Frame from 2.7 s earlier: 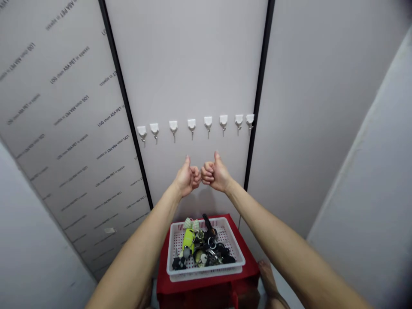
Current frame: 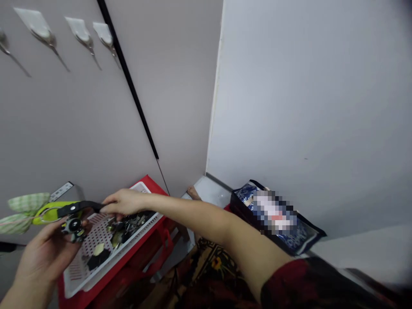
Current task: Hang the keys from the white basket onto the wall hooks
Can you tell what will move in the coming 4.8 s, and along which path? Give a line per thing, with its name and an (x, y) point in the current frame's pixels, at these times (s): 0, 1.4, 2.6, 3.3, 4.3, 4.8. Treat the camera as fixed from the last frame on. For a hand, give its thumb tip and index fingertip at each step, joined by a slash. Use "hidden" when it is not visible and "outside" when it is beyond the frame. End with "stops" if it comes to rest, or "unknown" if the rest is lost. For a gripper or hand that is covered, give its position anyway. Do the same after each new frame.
keychain with green bow and yellow strap: (58, 215) outside outside stops
black car fob with braided strap: (122, 202) (122, 202) (121, 209) (4, 214) hidden hidden

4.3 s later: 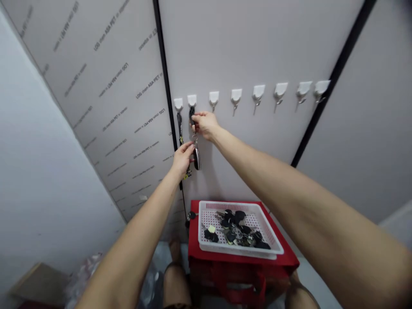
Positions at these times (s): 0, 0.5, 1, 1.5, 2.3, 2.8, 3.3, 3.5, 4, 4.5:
bunch of black and silver keys: (191, 216) (191, 216) (196, 212) (227, 205) (220, 175) (210, 114) (213, 125) stops
left hand: (194, 146)/(194, 143) (189, 203)/(188, 197) (196, 214)/(199, 211) (225, 207)/(224, 198) (222, 163)/(222, 161) (211, 119)/(212, 110) (218, 185)/(221, 178) (225, 224)/(229, 218) (231, 229)/(231, 220) (236, 228)/(235, 219)
right hand: (192, 117)/(194, 114) (199, 127)/(199, 128) (218, 205)/(215, 203) (230, 206)/(226, 202) (225, 166)/(225, 170) (216, 107)/(217, 109) (231, 170)/(226, 168) (237, 217)/(229, 215) (240, 216)/(239, 216) (241, 213)/(241, 217)

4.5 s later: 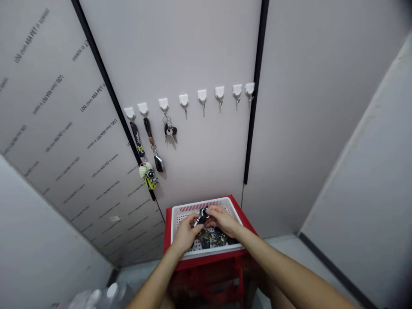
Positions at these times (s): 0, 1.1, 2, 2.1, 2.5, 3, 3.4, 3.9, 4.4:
black keys with metal clip: (203, 215) (193, 135) stops
small bunch of black keys: hidden hidden hidden hidden (205, 218) (207, 210) (203, 164) (202, 116) (205, 120)
left hand: (203, 226)/(203, 217) (193, 148)/(194, 139) (200, 227)/(203, 218) (202, 229)/(204, 221) (202, 228)/(203, 223) (203, 215)/(199, 201) (207, 169)/(206, 163) (203, 129)/(198, 115) (206, 202)/(206, 191)
right hand: (206, 210)/(208, 214) (188, 123)/(185, 130) (212, 216)/(208, 214) (213, 217)/(210, 215) (208, 216)/(208, 218) (206, 201)/(207, 205) (208, 156)/(208, 160) (207, 105)/(206, 108) (212, 186)/(208, 186)

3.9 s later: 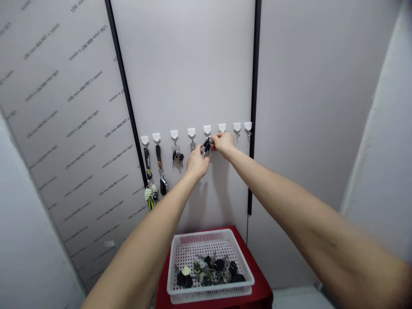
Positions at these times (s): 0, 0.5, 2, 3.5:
large bunch of brass keys: hidden hidden (206, 250) (223, 154)
left hand: (207, 159)/(203, 147) (207, 232)/(208, 219) (199, 225)/(200, 227) (212, 241)/(214, 230)
right hand: (211, 139)/(210, 142) (214, 215)/(210, 214) (203, 237)/(201, 239) (224, 206)/(218, 202)

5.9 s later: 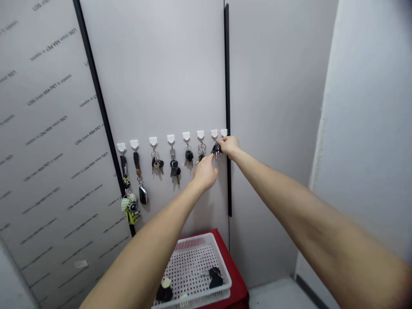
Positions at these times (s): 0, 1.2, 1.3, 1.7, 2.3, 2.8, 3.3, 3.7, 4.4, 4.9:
keys with dark oval fob: (215, 277) (211, 282) (212, 283) (198, 257) (203, 241) (225, 166) (228, 148) (227, 152) stops
left hand: (216, 169)/(215, 157) (203, 287)/(206, 278) (203, 285)/(205, 271) (198, 257)/(201, 255) (198, 242)/(202, 239) (221, 176)/(224, 163) (223, 177)/(226, 166) (211, 188)/(212, 179) unknown
right hand: (216, 140)/(216, 145) (215, 275)/(211, 276) (211, 271)/(210, 272) (196, 252)/(191, 245) (204, 227)/(205, 231) (225, 154)/(224, 155) (229, 140)/(227, 139) (232, 157)/(228, 152) (203, 183)/(215, 157) (178, 176)/(190, 148)

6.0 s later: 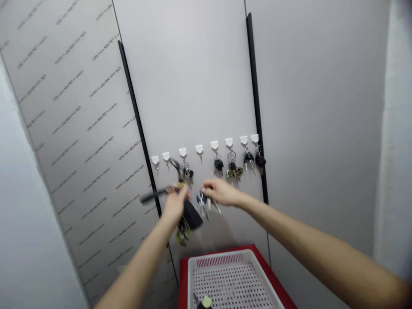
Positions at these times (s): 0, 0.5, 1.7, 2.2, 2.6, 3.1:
keychain with green bow and yellow strap: (181, 225) (216, 262) stops
black car fob with braided strap: (185, 199) (225, 284) hidden hidden hidden hidden
black keys with metal clip: (205, 200) (239, 268) hidden hidden hidden hidden
large bunch of brass keys: (234, 169) (234, 169) (234, 170) (227, 161) (248, 198) (244, 284)
black-headed keys with long silver blades: (248, 159) (248, 159) (249, 156) (244, 141) (246, 143) (241, 158)
left hand: (189, 188)/(188, 194) (197, 194)/(188, 188) (238, 179)/(227, 173) (237, 137)/(238, 141) (249, 170)/(247, 177) (239, 275)/(240, 286)
right hand: (204, 192)/(201, 195) (223, 183)/(222, 175) (252, 161)/(254, 154) (254, 134)/(253, 140) (249, 136)/(248, 140) (251, 153)/(247, 159)

